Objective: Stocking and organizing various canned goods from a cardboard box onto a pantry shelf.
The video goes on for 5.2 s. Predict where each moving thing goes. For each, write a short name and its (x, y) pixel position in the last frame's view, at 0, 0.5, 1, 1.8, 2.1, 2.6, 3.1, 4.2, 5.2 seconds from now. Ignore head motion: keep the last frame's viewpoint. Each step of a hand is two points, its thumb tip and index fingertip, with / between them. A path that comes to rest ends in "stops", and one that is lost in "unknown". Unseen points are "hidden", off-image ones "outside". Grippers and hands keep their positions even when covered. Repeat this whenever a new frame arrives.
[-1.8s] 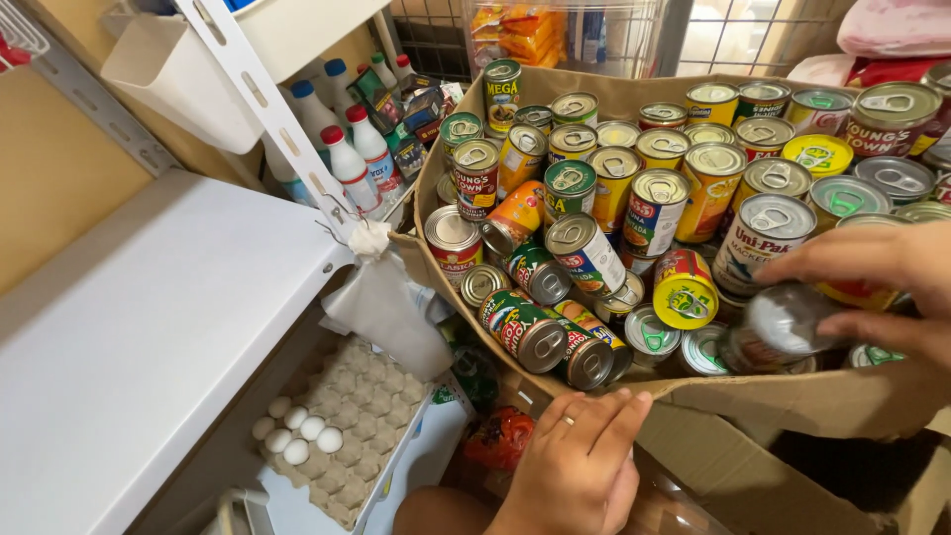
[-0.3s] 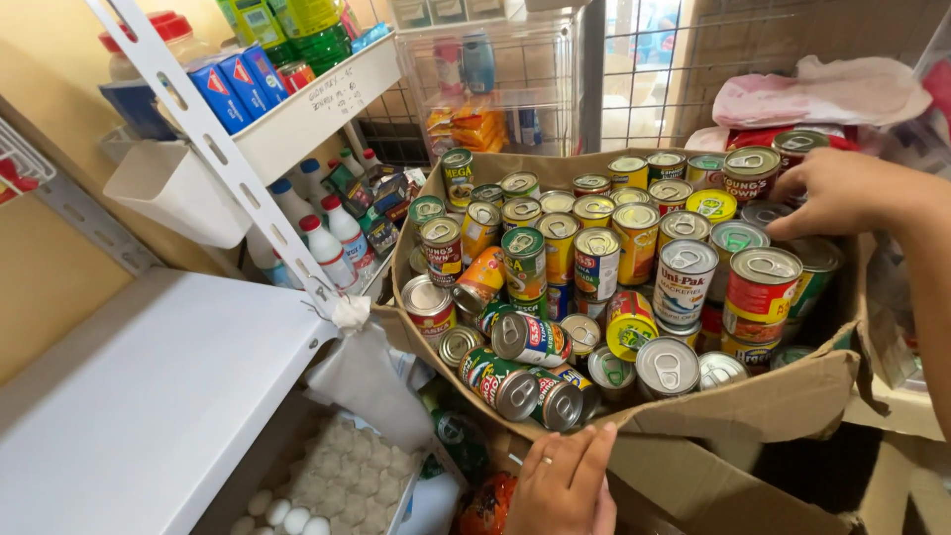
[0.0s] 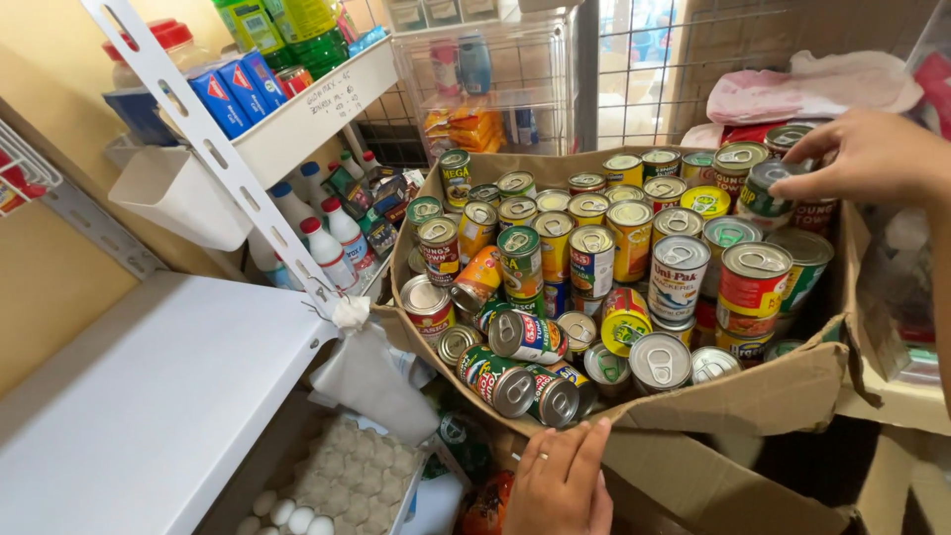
short dark green can: (770, 193) (787, 183) hidden hidden hidden hidden hidden hidden hidden
555 tuna can with blue and white label: (528, 336) (528, 336) (528, 336) (543, 329) (556, 334) (555, 329) (560, 331) (573, 293) (569, 330)
green Young's Town sardine can: (495, 380) (495, 380) (495, 380) (495, 380) (495, 380) (481, 368) (465, 359) (463, 349) (450, 334)
left hand: (598, 481)/(600, 423) (602, 484)/(605, 423) (614, 490)/(614, 432) (605, 490)/(605, 463) (533, 414)/(509, 368) (492, 357)/(470, 305) (504, 373)/(460, 346) (486, 360)/(458, 329) (471, 349)/(446, 320)
right hand: (783, 195)/(803, 161) (766, 230)/(780, 198) (594, 328)/(574, 283) (563, 356)/(519, 310) (576, 361)/(519, 321) (574, 356)/(522, 311) (574, 352)/(523, 318) (581, 316)/(534, 276) (579, 347)/(538, 308)

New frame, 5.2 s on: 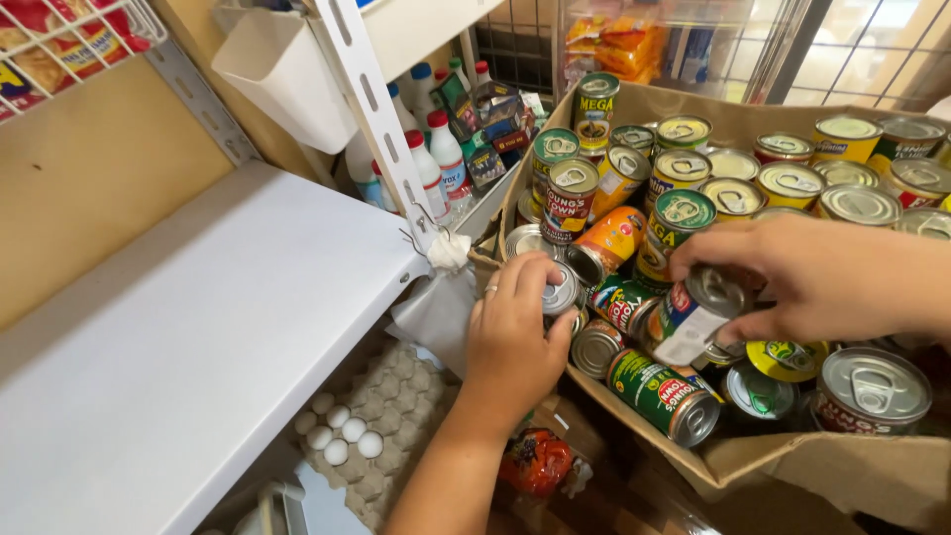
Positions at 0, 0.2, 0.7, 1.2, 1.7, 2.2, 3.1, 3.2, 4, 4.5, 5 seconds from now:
555 tuna can with blue and white label: (691, 315) (682, 322) (658, 311) stops
green Young's Town sardine can: (553, 293) (554, 300) (565, 325) (569, 332) (563, 333) (566, 332) (562, 335) (559, 334) (552, 338) stops
Mega sardine can with green lid: (673, 235) (673, 235) (673, 235) (659, 221) (688, 161) (669, 191) (645, 230) stops
slim green and yellow can: (632, 141) (632, 141) (632, 141) (632, 141) (632, 141) (632, 141) (632, 141) (632, 141) (632, 141) (632, 141) (597, 143)
dark red Young's Town can: (569, 201) (569, 201) (569, 201) (569, 201) (569, 201) (569, 201) (569, 201) (569, 201) (542, 228) (536, 268) (536, 268)
left hand: (572, 316)/(552, 276) (570, 323)/(557, 283) (583, 350)/(572, 310) (590, 354)/(571, 314) (585, 355)/(564, 315) (586, 353)/(564, 314) (583, 358)/(562, 319) (580, 356)/(559, 318) (569, 358)/(550, 318) stops
right hand: (716, 345)/(666, 283) (714, 317)/(672, 262) (756, 174)/(742, 151) (684, 211)/(701, 171) (690, 198)/(727, 130) (670, 210)/(696, 141) (555, 156)/(561, 123) (538, 131)/(550, 112) (572, 148)/(551, 87) (617, 161)/(583, 122) (617, 163)/(577, 149)

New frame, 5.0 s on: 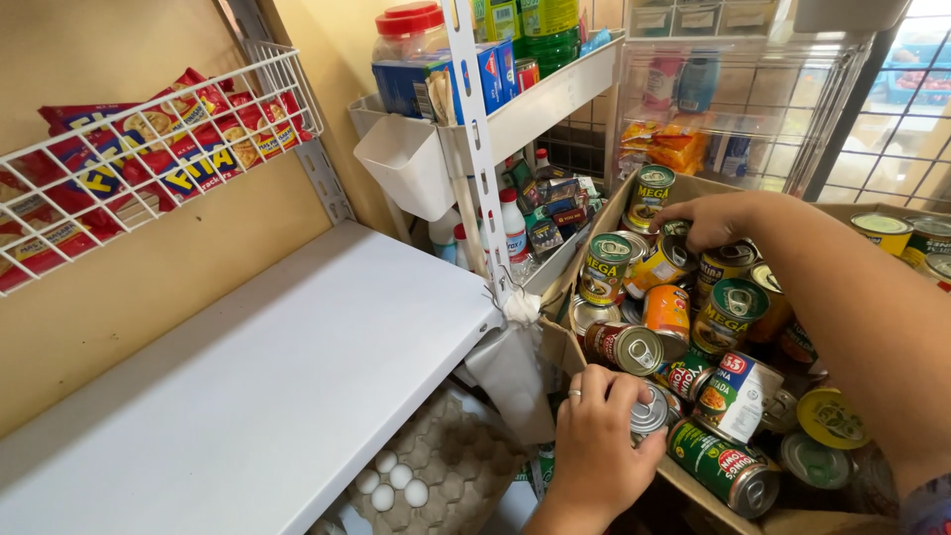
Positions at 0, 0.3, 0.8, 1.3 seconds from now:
slim green and yellow can: (676, 232) (686, 220) (687, 196) (703, 238)
right hand: (690, 249)/(649, 232) (686, 241)/(664, 210) (697, 161)/(707, 160) (688, 187)/(729, 195)

